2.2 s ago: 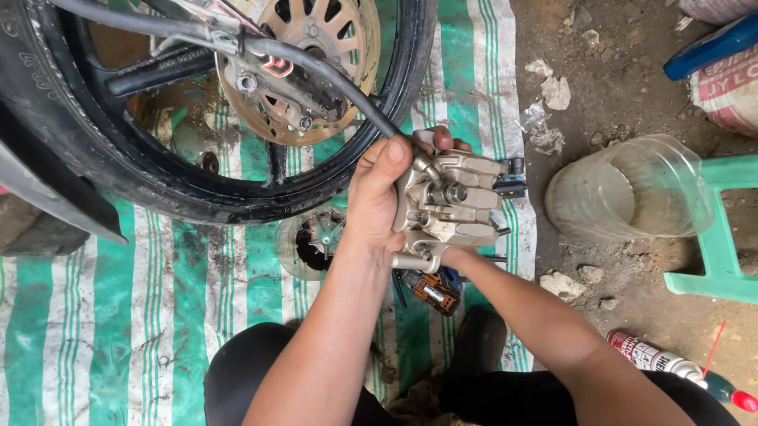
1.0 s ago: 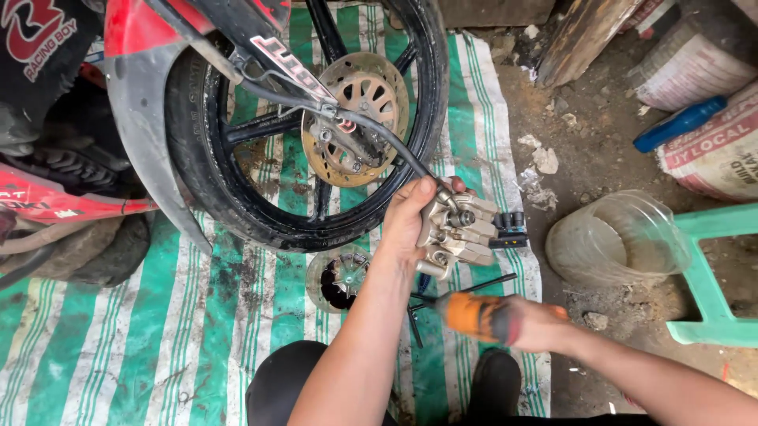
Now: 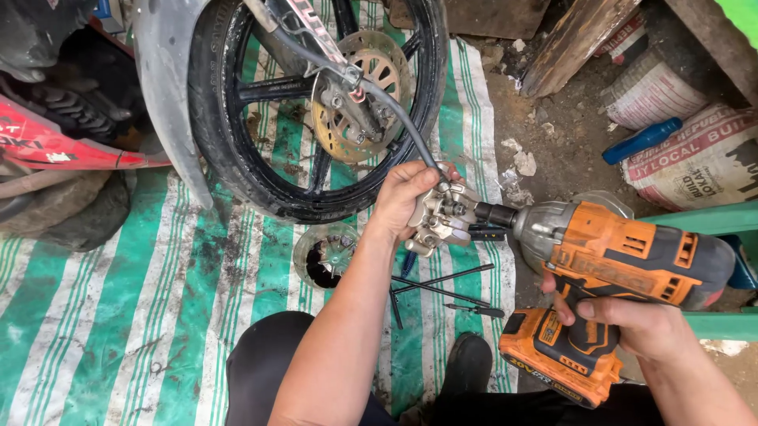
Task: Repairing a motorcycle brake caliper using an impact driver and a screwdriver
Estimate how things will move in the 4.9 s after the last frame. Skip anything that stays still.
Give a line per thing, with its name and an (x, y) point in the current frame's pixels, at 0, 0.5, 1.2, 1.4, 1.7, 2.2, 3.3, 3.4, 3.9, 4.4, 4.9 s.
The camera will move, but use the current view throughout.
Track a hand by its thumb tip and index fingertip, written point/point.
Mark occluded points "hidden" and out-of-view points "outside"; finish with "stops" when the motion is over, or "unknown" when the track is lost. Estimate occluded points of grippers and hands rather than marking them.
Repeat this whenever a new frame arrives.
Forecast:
silver brake caliper: (443, 215) (444, 217) (433, 222) (433, 219) (436, 220) (439, 220) (445, 219) (445, 220) (432, 218) (416, 232) (420, 222)
orange cordless impact driver: (598, 275) (581, 273) (564, 262) (553, 265) (558, 266) (561, 264) (563, 262) (561, 262) (556, 254) (544, 260) (552, 253)
left hand: (436, 177)/(447, 171) (440, 177)/(450, 170) (444, 180)/(444, 182) (444, 178)/(441, 182) (447, 179)/(441, 181) (451, 179)/(448, 180) (456, 179)/(456, 178) (456, 179)/(457, 177) (399, 148)/(443, 163) (421, 185)/(431, 173) (414, 162)/(435, 169)
right hand: (593, 314)/(568, 253) (576, 312)/(552, 250) (578, 295)/(565, 261) (572, 293)/(543, 246) (575, 297)/(547, 246) (577, 295)/(550, 250) (577, 292)/(549, 246) (576, 292)/(548, 246) (570, 287)/(547, 252) (545, 289)/(512, 258) (549, 288)/(524, 264)

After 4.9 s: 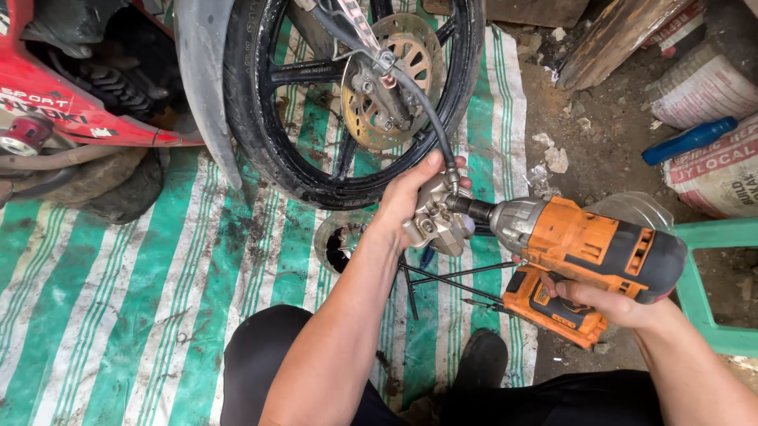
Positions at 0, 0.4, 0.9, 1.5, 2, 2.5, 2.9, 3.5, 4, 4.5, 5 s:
silver brake caliper: (439, 217) (438, 218) (434, 221) (415, 238) (441, 221) (465, 207) (487, 202) (505, 192) (499, 189) (432, 199) (452, 205)
orange cordless impact driver: (578, 258) (573, 256) (570, 253) (565, 279) (485, 303) (459, 312) (463, 320) stops
left hand: (438, 155)/(459, 163) (434, 149)/(457, 169) (417, 149)/(455, 176) (439, 203)/(436, 205) (431, 181)/(448, 185) (452, 176)/(463, 165) (462, 174)/(464, 161) (441, 154)/(459, 141) (475, 178)/(448, 167) (423, 165)/(419, 150) (448, 182)/(446, 167)
right hand: (571, 293)/(546, 266) (573, 293)/(550, 261) (565, 290)/(558, 269) (574, 305)/(550, 270) (482, 317)/(461, 302) (446, 315)/(437, 297) (464, 308)/(460, 306) (544, 216)/(545, 171) (546, 156)/(514, 175) (469, 168)/(445, 190) (496, 178)/(469, 186)

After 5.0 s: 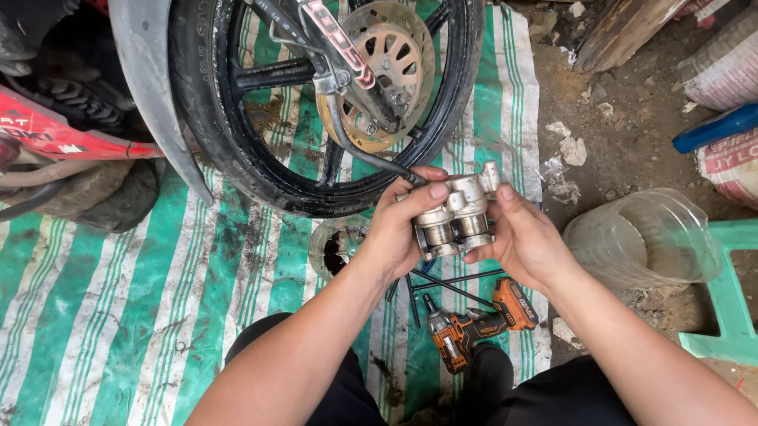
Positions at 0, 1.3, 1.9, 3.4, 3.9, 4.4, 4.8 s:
silver brake caliper: (455, 214) (445, 199) (425, 218) (425, 195) (426, 198) (425, 197) (416, 194)
black T-handle socket wrench: (457, 279) (457, 279) (457, 279) (457, 279) (457, 279) (481, 292) (486, 280)
black T-handle socket wrench: (450, 288) (450, 288) (450, 288) (450, 288) (429, 270) (447, 273) (464, 259)
left hand: (448, 194)/(447, 175) (415, 162)/(439, 167) (413, 175)/(407, 186) (396, 154)/(413, 164) (399, 157)/(415, 169) (390, 158)/(410, 166) (379, 155)/(403, 160)
right hand: (503, 183)/(475, 191) (526, 195)/(495, 192) (502, 260)/(498, 250) (449, 281)/(447, 269) (454, 282)/(448, 270) (457, 284)/(452, 276) (475, 267)/(467, 254)

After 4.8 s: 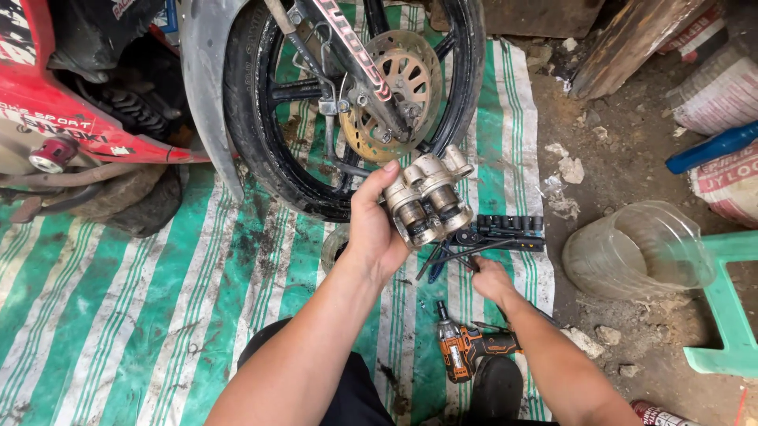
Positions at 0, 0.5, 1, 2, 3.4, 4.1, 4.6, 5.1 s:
silver brake caliper: (428, 196) (434, 196) (434, 198) (446, 194) (459, 210) (452, 205) (450, 205) (464, 197)
black T-handle socket wrench: (493, 277) (521, 238) (515, 288) (623, 288) (485, 306) (475, 303) stops
black T-handle socket wrench: (469, 264) (501, 232) (505, 281) (511, 288) stops
left hand: (394, 160)/(415, 166) (406, 160)/(422, 164) (409, 163)/(415, 169) (420, 173)/(422, 170) (441, 184)/(434, 188) (426, 181)/(439, 179) (428, 185)/(433, 183) (439, 176)/(446, 174)
right hand: (478, 278)/(470, 266) (511, 244)/(505, 233) (512, 303)/(519, 299) (626, 305)/(599, 279) (482, 318)/(483, 323) (705, 256)/(707, 230) outside outside

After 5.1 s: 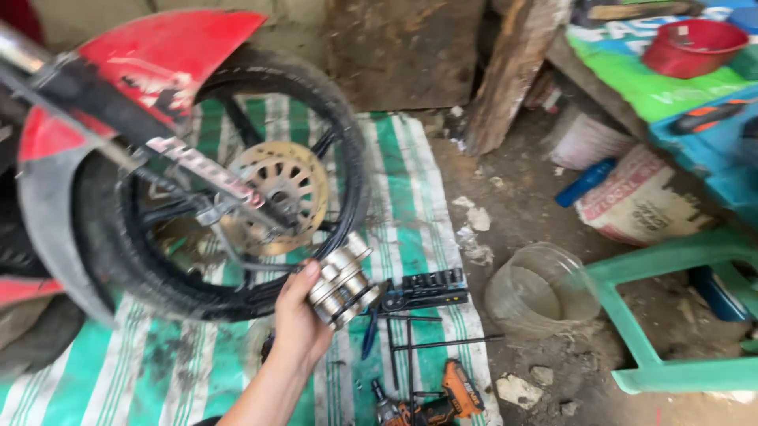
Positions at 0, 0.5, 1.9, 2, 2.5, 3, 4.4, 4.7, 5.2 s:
silver brake caliper: (341, 283) (317, 294) (267, 329) (270, 329) (286, 331) (287, 330) (293, 337) stops
long screwdriver with black and yellow handle: hidden hidden (431, 336) (429, 337) (437, 340) (439, 341) (441, 351) stops
left hand: (311, 270)/(320, 264) (287, 277)/(292, 278) (247, 294)/(264, 300) (248, 294)/(267, 300) (268, 296)/(286, 301) (269, 295)/(289, 298) (278, 301)/(287, 296) stops
right hand: (703, 138)/(718, 126) outside (485, 347)/(490, 326) (483, 347)/(488, 325) (492, 348)/(497, 324) (496, 348)/(502, 325) (500, 369)/(503, 347) stops

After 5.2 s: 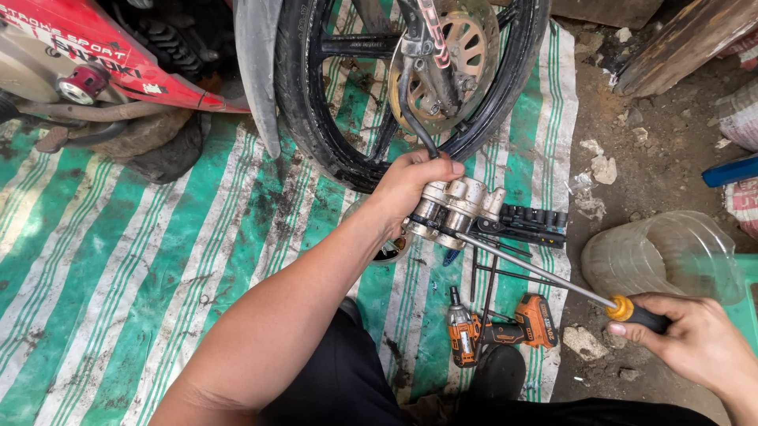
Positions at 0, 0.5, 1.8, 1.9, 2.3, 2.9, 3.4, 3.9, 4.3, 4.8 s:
silver brake caliper: (452, 211) (453, 210) (482, 224) (492, 229) (473, 195) (487, 191) (489, 189) (491, 188) (496, 188) (497, 183)
long screwdriver with black and yellow handle: (573, 288) (572, 291) (633, 315) (642, 316) (696, 303) (649, 335) (646, 294) (645, 307) (620, 325) (582, 324)
left hand: (452, 169)/(452, 172) (453, 169)/(453, 168) (487, 187)/(484, 178) (494, 189)/(492, 181) (478, 160)/(465, 159) (482, 166)/(469, 160) stops
right hand: (619, 332)/(629, 314) (611, 337)/(629, 317) (684, 372)/(695, 332) (693, 369)/(696, 332) (733, 381)/(742, 344) outside/(757, 384) outside/(751, 314) outside/(752, 339) outside/(714, 382) outside/(650, 386)

